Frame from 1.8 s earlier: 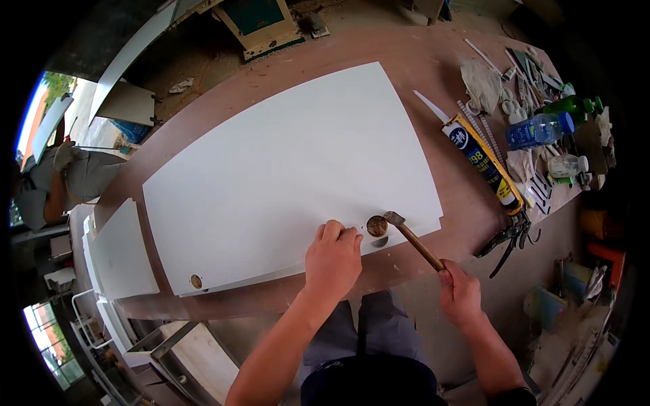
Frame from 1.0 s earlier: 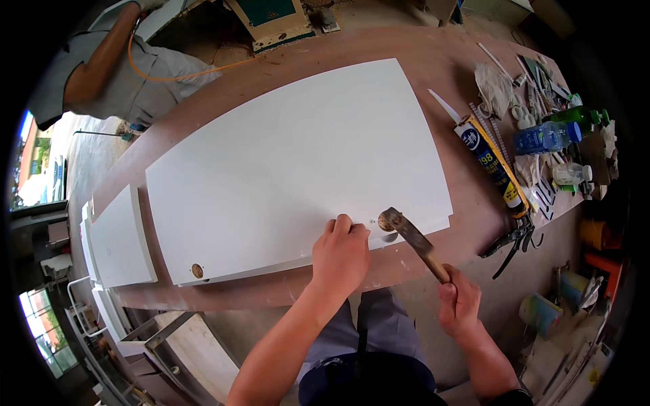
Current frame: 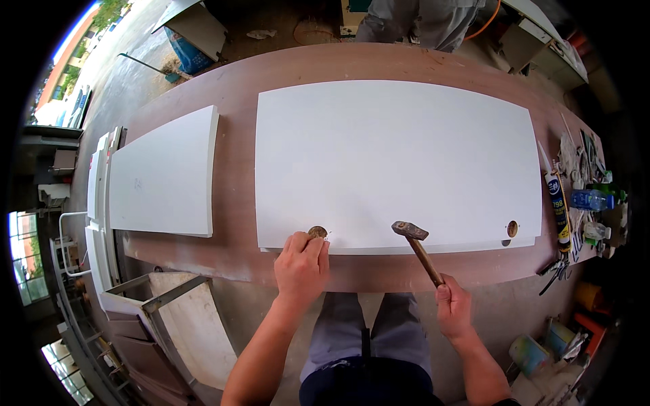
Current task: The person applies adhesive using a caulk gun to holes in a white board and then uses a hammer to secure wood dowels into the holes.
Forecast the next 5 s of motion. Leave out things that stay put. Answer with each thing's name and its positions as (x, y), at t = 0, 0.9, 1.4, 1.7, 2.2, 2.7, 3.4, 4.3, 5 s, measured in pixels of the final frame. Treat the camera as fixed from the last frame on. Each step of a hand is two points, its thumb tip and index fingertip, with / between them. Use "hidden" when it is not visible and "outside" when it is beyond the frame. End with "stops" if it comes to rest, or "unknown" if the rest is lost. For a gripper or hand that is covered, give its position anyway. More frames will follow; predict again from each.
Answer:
wooden-handled hammer: (419, 252) (366, 253) (372, 252) (365, 245) (364, 258) (348, 253) (394, 279) (540, 206) (524, 272)
yellow caulk gun with adhesive tube: (559, 211) (559, 211) (559, 211) (559, 211) (559, 211) (559, 211) (559, 211) (568, 239) (574, 285)
left hand: (325, 242)/(321, 243) (329, 244)/(327, 245) (311, 242)/(310, 243) (305, 242)/(304, 242) (307, 242)/(305, 243) (294, 267)/(291, 264) (407, 290)/(401, 288) (554, 233)/(560, 223) (554, 286)/(567, 270)
right hand: (440, 285)/(436, 279) (398, 287)/(397, 276) (400, 280)/(399, 271) (392, 281)/(390, 273) (378, 287)/(377, 274) (372, 281)/(372, 273) (499, 298)/(504, 292) (546, 296)/(549, 282) (572, 340)/(571, 331)

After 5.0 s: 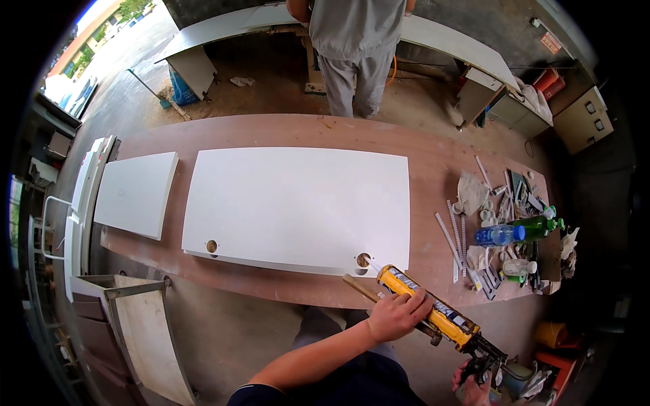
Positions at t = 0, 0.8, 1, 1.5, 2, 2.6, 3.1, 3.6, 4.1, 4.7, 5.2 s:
wooden-handled hammer: (372, 295) (263, 289) (222, 283) (212, 278) (254, 268) (335, 276) (388, 277) (383, 303) (220, 268) (213, 240) (213, 249)
yellow caulk gun with adhesive tube: (437, 313) (344, 289) (280, 274) (259, 269) (324, 273) (440, 268) (452, 257) stops
left hand: (418, 313)/(428, 298) (324, 296)/(329, 277) (268, 283)/(262, 261) (252, 276)/(244, 255) (300, 277)/(308, 258) (422, 265)/(432, 263) (410, 295)/(426, 279) (391, 309)/(382, 305) (227, 274)/(222, 274) (216, 244)/(208, 251) (223, 246)/(213, 252)
right hand: (464, 374)/(464, 365) (422, 364)/(406, 337) (355, 332)/(348, 319) (317, 330)/(324, 319) (425, 325)/(397, 321) (482, 319)/(486, 310) (482, 254)/(486, 249) (398, 318)/(395, 314) (375, 264)/(373, 256) (374, 271)/(374, 251) (375, 289)/(374, 259)

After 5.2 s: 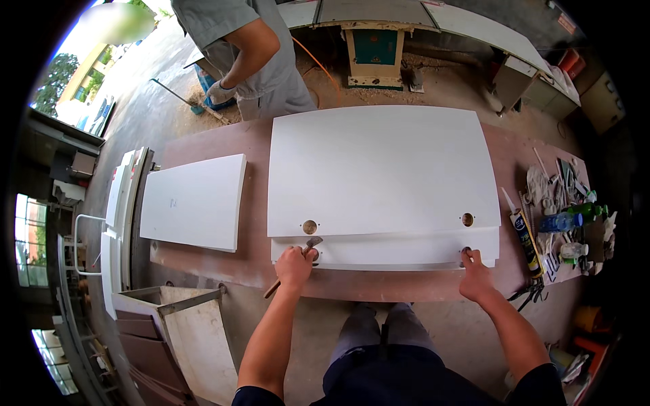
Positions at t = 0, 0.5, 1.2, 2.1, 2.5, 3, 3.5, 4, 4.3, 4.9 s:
wooden-handled hammer: (303, 256) (301, 253) (298, 250) (268, 240) (357, 264) (455, 265) (499, 279) (477, 278) (476, 274) (478, 273)
white board with two hinge holes: (381, 170) (381, 170) (381, 170) (385, 198) stops
left hand: (314, 251)/(302, 258) (310, 257)/(296, 256) (308, 257)/(294, 255) (271, 240)/(266, 245) (369, 266)/(364, 271) (444, 280)/(446, 279) (452, 271)/(454, 265) (461, 258)/(461, 256) stops
right hand: (469, 280)/(466, 251) (464, 285)/(463, 253) (456, 279)/(464, 251) (487, 257)/(496, 246) (393, 309)/(394, 287) (441, 300)/(441, 295) (492, 301)/(490, 294) (486, 302)/(482, 300) (485, 300)/(483, 297) (491, 297)/(491, 292)

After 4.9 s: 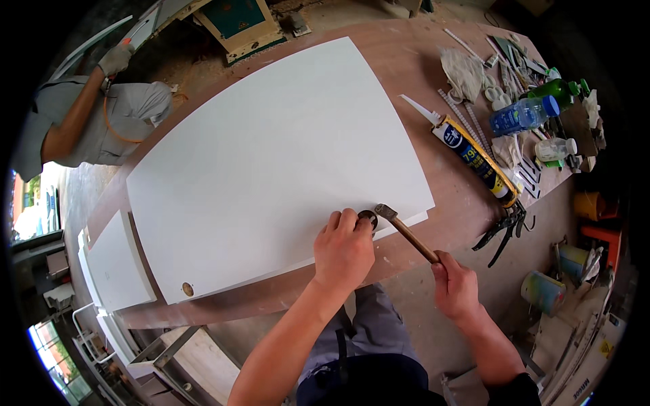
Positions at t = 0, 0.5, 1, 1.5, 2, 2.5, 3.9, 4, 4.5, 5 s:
wooden-handled hammer: (406, 233) (409, 234) (388, 242) (405, 250) (392, 234) (370, 235) (233, 285) (244, 288) (233, 274) (220, 282)
left hand: (364, 228)/(364, 228) (347, 234)/(346, 232) (348, 233)/(346, 233) (347, 235)/(346, 233) (314, 252)/(312, 241) (212, 294)/(209, 293) (198, 289)/(196, 289) stops
right hand: (437, 264)/(435, 255) (438, 261)/(436, 255) (420, 270)/(418, 262) (430, 275)/(426, 263) (430, 266)/(425, 257) (392, 274)/(393, 268) (259, 309)/(256, 299) (257, 309)/(254, 299) (254, 298)/(256, 291) (239, 308)/(235, 298)

